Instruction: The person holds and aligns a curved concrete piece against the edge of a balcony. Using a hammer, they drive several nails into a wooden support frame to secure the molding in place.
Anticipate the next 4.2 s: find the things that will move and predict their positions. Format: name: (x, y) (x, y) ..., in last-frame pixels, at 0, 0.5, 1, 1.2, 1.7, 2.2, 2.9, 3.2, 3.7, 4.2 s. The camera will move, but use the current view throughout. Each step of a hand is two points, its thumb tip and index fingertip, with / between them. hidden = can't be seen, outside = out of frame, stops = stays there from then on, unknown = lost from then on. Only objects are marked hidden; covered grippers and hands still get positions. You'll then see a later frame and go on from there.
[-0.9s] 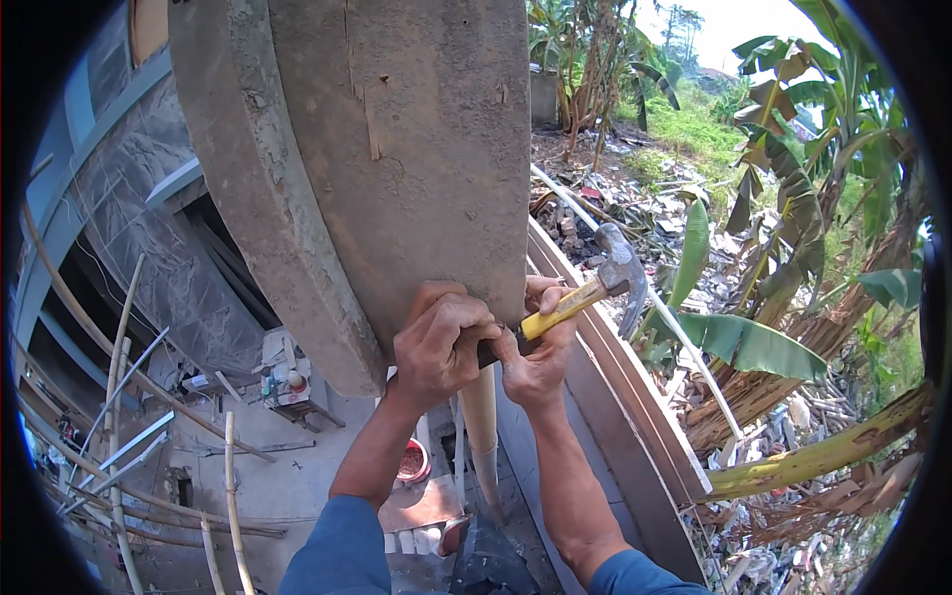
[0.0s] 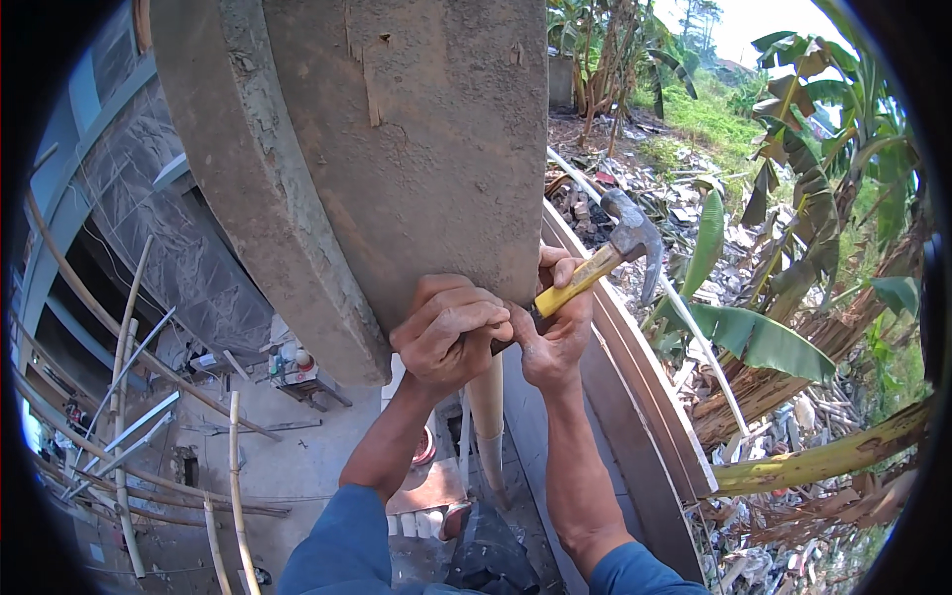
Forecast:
yellow-handled claw hammer: (589, 271) (589, 271) (591, 266) (600, 268) (644, 379) (647, 436) (621, 367) (680, 255) (599, 128) (581, 121)
long cement-coated wooden formwork board: (379, 149) (375, 149) (386, 152) (394, 150) (400, 152) (418, 143) (418, 148) (414, 115) outside (386, 88)
left hand: (505, 307)/(498, 311) (498, 300)/(485, 309) (495, 303)/(489, 313) (501, 301)/(500, 311) (514, 296)/(517, 302) (518, 307)/(523, 301) (519, 301)/(523, 298) (505, 293)/(519, 291) (505, 301)/(510, 302) (459, 337)/(434, 336)
right hand: (503, 307)/(553, 280) (522, 320)/(562, 281) (527, 321)/(560, 280) (536, 322)/(570, 282) (604, 410)/(608, 391) (599, 432)/(619, 413) (613, 389)/(614, 374) (636, 278)/(633, 301) (509, 150)/(573, 162) (503, 120)/(559, 125)

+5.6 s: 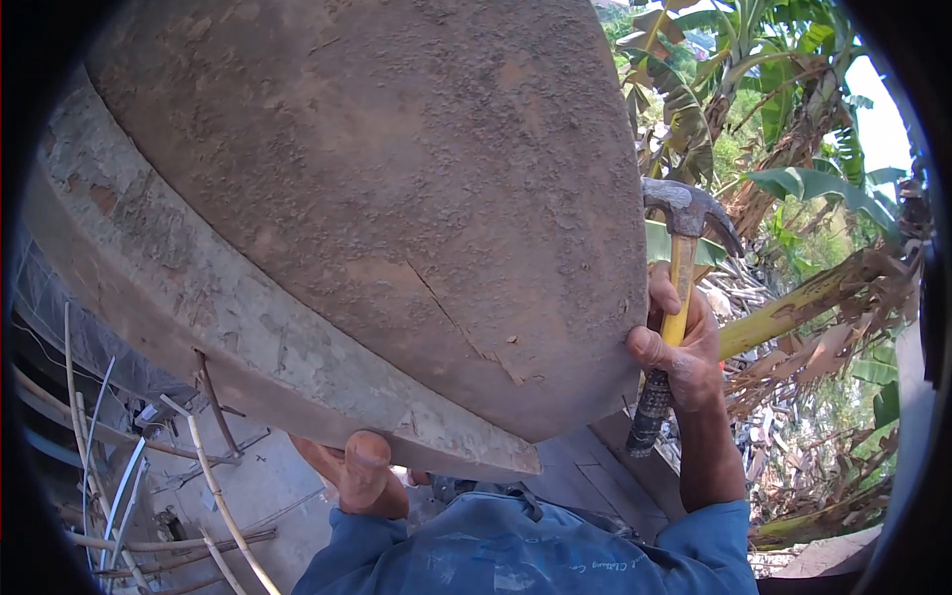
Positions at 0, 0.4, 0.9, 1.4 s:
yellow-handled claw hammer: (680, 283) (796, 365) (836, 451) (804, 430)
long cement-coated wooden formwork board: (402, 208) (631, 248) (761, 257) (778, 294)
left hand: (376, 431)/(309, 353) (673, 451)/(622, 371) (796, 340)/(757, 294) (807, 357)/(772, 331)
right hand: (637, 342)/(677, 312) (775, 384)/(790, 375) (820, 439)/(817, 427) (764, 434)/(802, 409)

